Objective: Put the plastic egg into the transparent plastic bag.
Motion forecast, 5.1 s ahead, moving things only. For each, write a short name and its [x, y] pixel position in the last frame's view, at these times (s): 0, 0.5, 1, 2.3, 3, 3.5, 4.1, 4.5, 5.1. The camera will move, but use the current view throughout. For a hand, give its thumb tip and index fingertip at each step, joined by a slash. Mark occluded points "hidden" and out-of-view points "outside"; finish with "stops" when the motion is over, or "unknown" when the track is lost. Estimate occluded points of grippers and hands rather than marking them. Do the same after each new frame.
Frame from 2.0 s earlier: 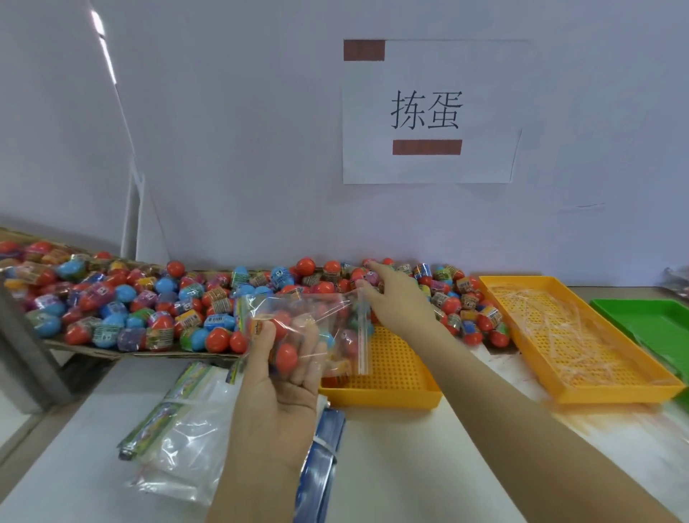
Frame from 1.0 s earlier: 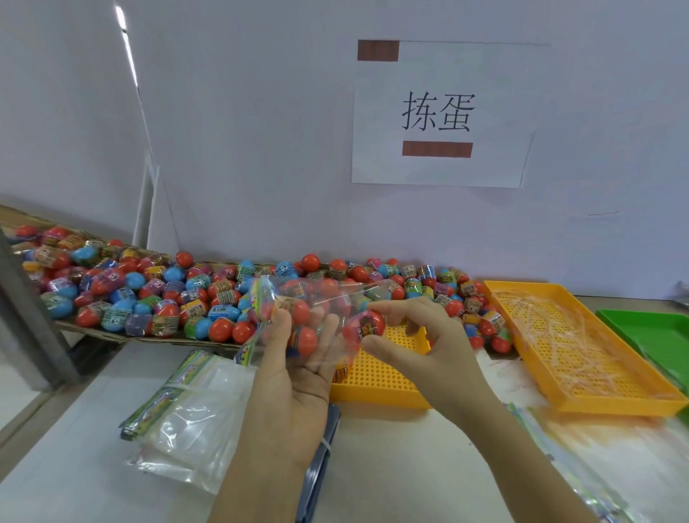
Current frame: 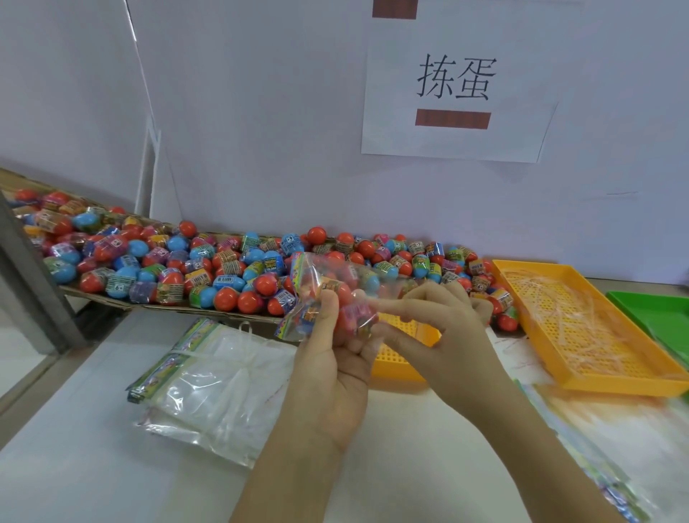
transparent plastic bag with colorful header: [336, 304] [330, 302] [312, 299] [318, 298] [322, 301] [326, 304] [468, 344] [448, 386] [439, 384]
red plastic egg with pink wrapper: [356, 317] [344, 331] [308, 320] [335, 324] [342, 330] [332, 332] [495, 357] [474, 383] [464, 375]
blue plastic egg with teal wrapper: hidden hidden hidden [353, 296] [343, 296] [334, 299] [458, 342] [431, 369] [418, 375]
left hand: [337, 291]/[360, 283] [326, 292]/[347, 285] [280, 279]/[294, 272] [323, 288]/[340, 280] [328, 290]/[339, 279] [322, 290]/[337, 280] [456, 363]/[396, 266] [448, 332]/[436, 315] [405, 316]/[417, 306]
right hand: [369, 324]/[362, 301] [354, 335]/[360, 325] [366, 301]/[352, 283] [349, 311]/[365, 287] [363, 297]/[354, 290] [340, 313]/[353, 296] [453, 297]/[446, 299] [448, 328]/[449, 323] [433, 296]/[434, 311]

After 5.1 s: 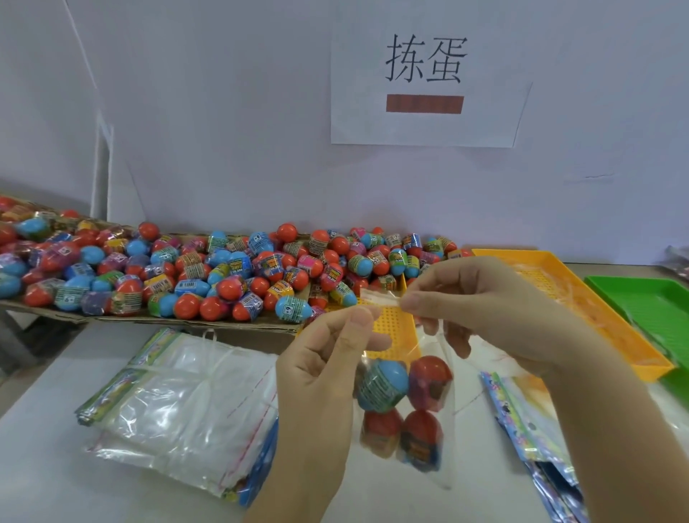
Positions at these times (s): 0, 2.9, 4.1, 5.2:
transparent plastic bag with colorful header: [404, 394] [379, 386] [386, 368] [393, 384]
red plastic egg with pink wrapper: [430, 383] [400, 369] [407, 343] [412, 359]
blue plastic egg with teal wrapper: [381, 385] [361, 379] [364, 350] [369, 359]
left hand: [361, 323]/[379, 309] [329, 310]/[345, 311] [358, 330]/[355, 328] [346, 337]/[358, 320]
right hand: [398, 297]/[400, 312] [618, 354]/[609, 323] [431, 326]/[416, 332] [436, 335]/[432, 341]

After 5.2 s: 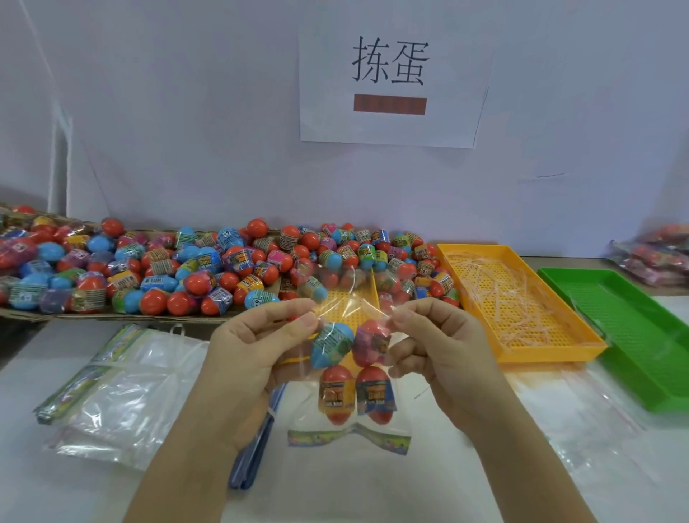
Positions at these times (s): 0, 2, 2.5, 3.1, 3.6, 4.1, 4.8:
transparent plastic bag with colorful header: [353, 367] [389, 409] [387, 379] [382, 360] [382, 344] [377, 352] [375, 344]
red plastic egg with pink wrapper: [371, 343] [402, 368] [394, 343] [396, 325] [400, 314] [396, 319] [386, 314]
blue plastic egg with teal wrapper: [332, 345] [356, 375] [354, 356] [355, 341] [355, 324] [345, 328] [348, 320]
left hand: [310, 325]/[321, 309] [313, 346]/[324, 371] [355, 362]/[325, 356] [366, 353]/[339, 313] [347, 350]/[332, 330] [326, 341]/[343, 307] [358, 335]/[354, 310]

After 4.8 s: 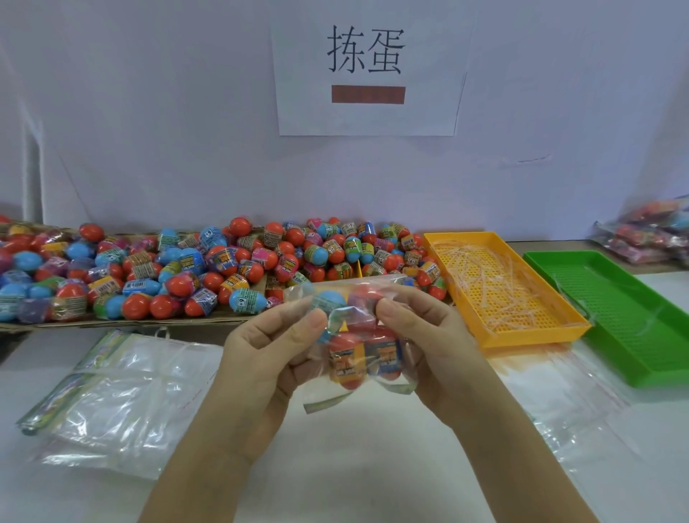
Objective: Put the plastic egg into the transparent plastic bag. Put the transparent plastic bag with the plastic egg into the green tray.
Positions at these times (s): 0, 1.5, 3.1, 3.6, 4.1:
transparent plastic bag with colorful header: [355, 336] [336, 300] hidden [677, 213] hidden
red plastic egg with pink wrapper: [365, 306] [348, 326] hidden hidden hidden
blue plastic egg with teal wrapper: [327, 314] [309, 327] hidden hidden hidden
left hand: [333, 328]/[336, 303] [316, 333]/[316, 300] unknown
right hand: [374, 310]/[362, 299] [346, 324]/[334, 317] unknown

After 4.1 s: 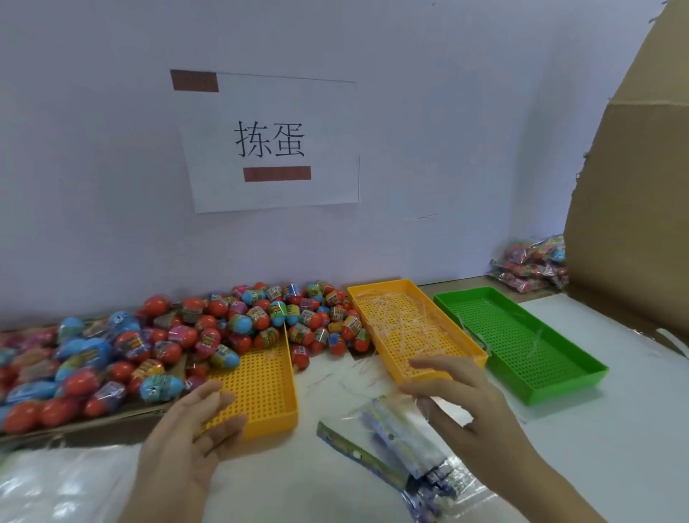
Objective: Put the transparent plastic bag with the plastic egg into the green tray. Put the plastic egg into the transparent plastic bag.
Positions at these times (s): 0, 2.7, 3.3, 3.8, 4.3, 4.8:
transparent plastic bag with colorful header: [393, 442] hidden [227, 492] [233, 460] [208, 449] [201, 431]
blue plastic egg with green wrapper: hidden [281, 384] [299, 411] [297, 361] [301, 375] [285, 393]
right hand: [412, 396]/[396, 390] [286, 376]/[274, 335] [300, 391]/[271, 369] [292, 372]/[306, 333] [306, 369]/[308, 329] [289, 396]/[294, 371]

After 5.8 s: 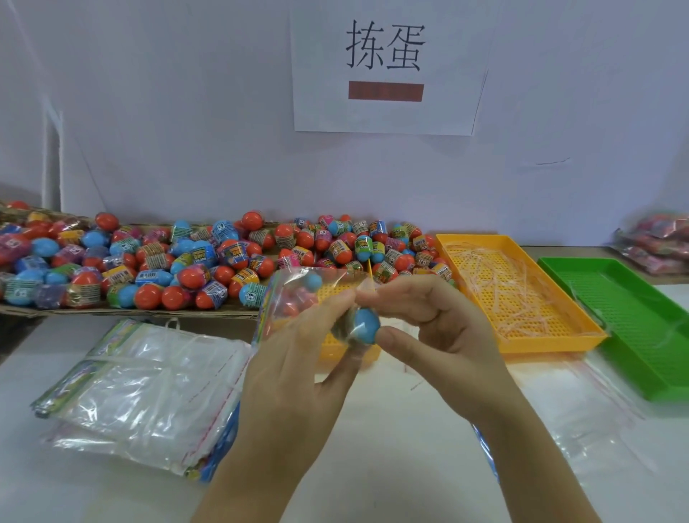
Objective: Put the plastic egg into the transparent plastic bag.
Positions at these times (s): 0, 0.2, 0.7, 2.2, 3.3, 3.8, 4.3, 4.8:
transparent plastic bag with colorful header: [318, 321] [312, 324] [343, 327] [326, 304] [288, 313] [227, 298] [246, 301] [265, 301]
blue plastic egg with green wrapper: [357, 326] [345, 330] [351, 322] [335, 324] [264, 312] [204, 305] [229, 308] [251, 313]
blue plastic egg with yellow-green wrapper: hidden hidden hidden hidden hidden hidden [330, 293] [315, 312]
left hand: [374, 349]/[346, 287] [369, 345]/[346, 289] [383, 376]/[362, 284] [322, 307]/[340, 287] [277, 289]/[292, 280] [193, 273]/[211, 266] [216, 277]/[235, 268] [241, 282]/[264, 270]
right hand: [372, 329]/[377, 287] [363, 335]/[397, 270] [359, 340]/[361, 289] [354, 338]/[362, 272] [356, 314]/[361, 277] [299, 274]/[309, 276] [328, 315]/[336, 271] [307, 333]/[320, 305]

